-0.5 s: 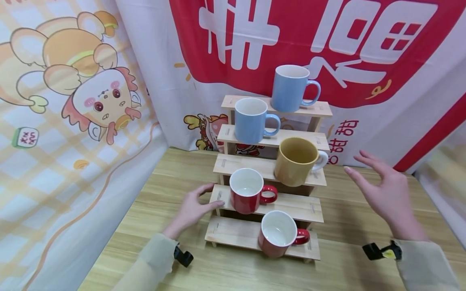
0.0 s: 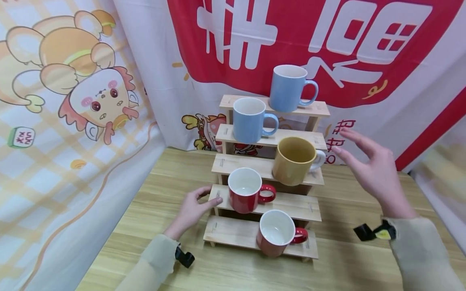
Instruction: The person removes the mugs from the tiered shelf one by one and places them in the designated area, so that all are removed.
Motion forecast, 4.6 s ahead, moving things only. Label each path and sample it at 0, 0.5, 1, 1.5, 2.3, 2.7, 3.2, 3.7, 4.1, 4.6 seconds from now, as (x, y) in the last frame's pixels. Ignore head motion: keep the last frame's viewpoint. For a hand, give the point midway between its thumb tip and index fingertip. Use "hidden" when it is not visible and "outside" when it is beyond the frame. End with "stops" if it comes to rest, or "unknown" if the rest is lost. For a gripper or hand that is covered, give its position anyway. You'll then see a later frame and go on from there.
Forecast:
light blue mug: (288, 88) (288, 88) (288, 88) (289, 89) (338, 83) (373, 104) (369, 138) (342, 167) (335, 174) (333, 175)
right hand: (333, 137) (321, 90) (304, 83) (302, 83) (357, 80) (393, 104) (383, 140) (352, 168) (343, 175) (340, 176)

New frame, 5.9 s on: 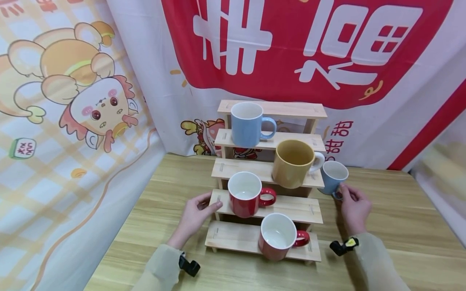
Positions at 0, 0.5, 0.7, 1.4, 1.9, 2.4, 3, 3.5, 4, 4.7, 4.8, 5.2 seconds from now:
light blue mug: (246, 124) (246, 124) (246, 124) (246, 124) (246, 124) (246, 125) (247, 125) (247, 125) (251, 119) (276, 111) (281, 110) (299, 112)
right hand: (338, 183) (356, 160) (364, 141) (290, 120) (264, 118) (259, 119) (260, 122) (260, 122) (266, 116) (293, 110) (297, 110) (318, 112)

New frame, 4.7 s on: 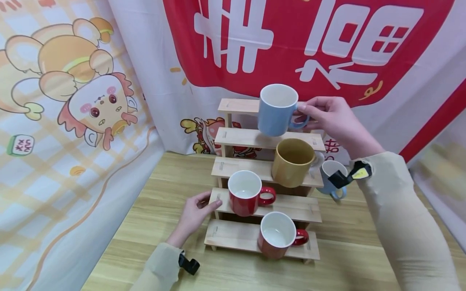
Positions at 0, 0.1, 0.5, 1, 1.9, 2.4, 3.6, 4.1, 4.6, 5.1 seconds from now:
light blue mug: (277, 110) (281, 109) (299, 111) (324, 115) (367, 142) (389, 151) (371, 170) (358, 177) (356, 177) (353, 179)
right hand: (294, 109) (298, 109) (319, 112) (345, 118) (391, 148) (415, 160) (384, 178) (368, 185) (364, 185) (361, 187)

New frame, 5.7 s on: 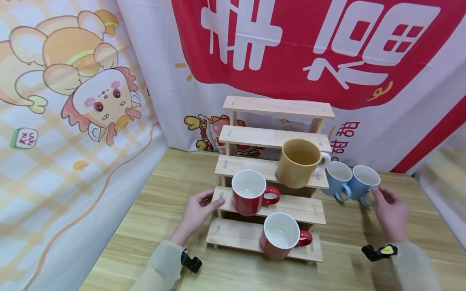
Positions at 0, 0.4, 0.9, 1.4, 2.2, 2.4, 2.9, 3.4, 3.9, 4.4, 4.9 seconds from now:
light blue mug: (362, 183) (373, 181) stops
right hand: (371, 187) (379, 168) (364, 157) (338, 158) (323, 158) (321, 156) (317, 153) (316, 153) (316, 157) stops

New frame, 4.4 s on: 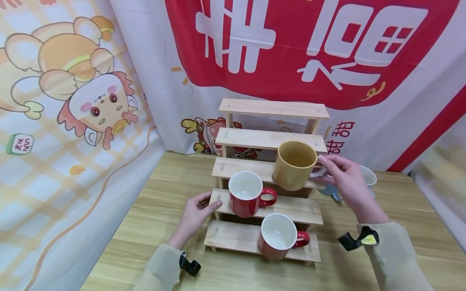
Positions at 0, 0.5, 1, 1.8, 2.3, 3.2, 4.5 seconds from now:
yellow mug with white handle: (295, 166) (295, 165) (297, 164) (299, 164) (313, 165) (358, 166) (407, 173)
right hand: (313, 158) (312, 160) (314, 161) (317, 163) (333, 164) (380, 171) (427, 182)

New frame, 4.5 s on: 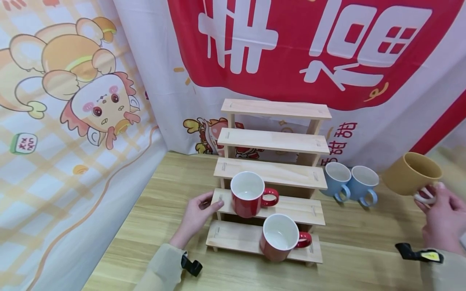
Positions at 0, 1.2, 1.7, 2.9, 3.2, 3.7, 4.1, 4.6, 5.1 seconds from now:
yellow mug with white handle: (410, 174) (395, 189) stops
right hand: (430, 184) (405, 195) (404, 195) (423, 187) (415, 171) (375, 157) (331, 164) (292, 182) (273, 189)

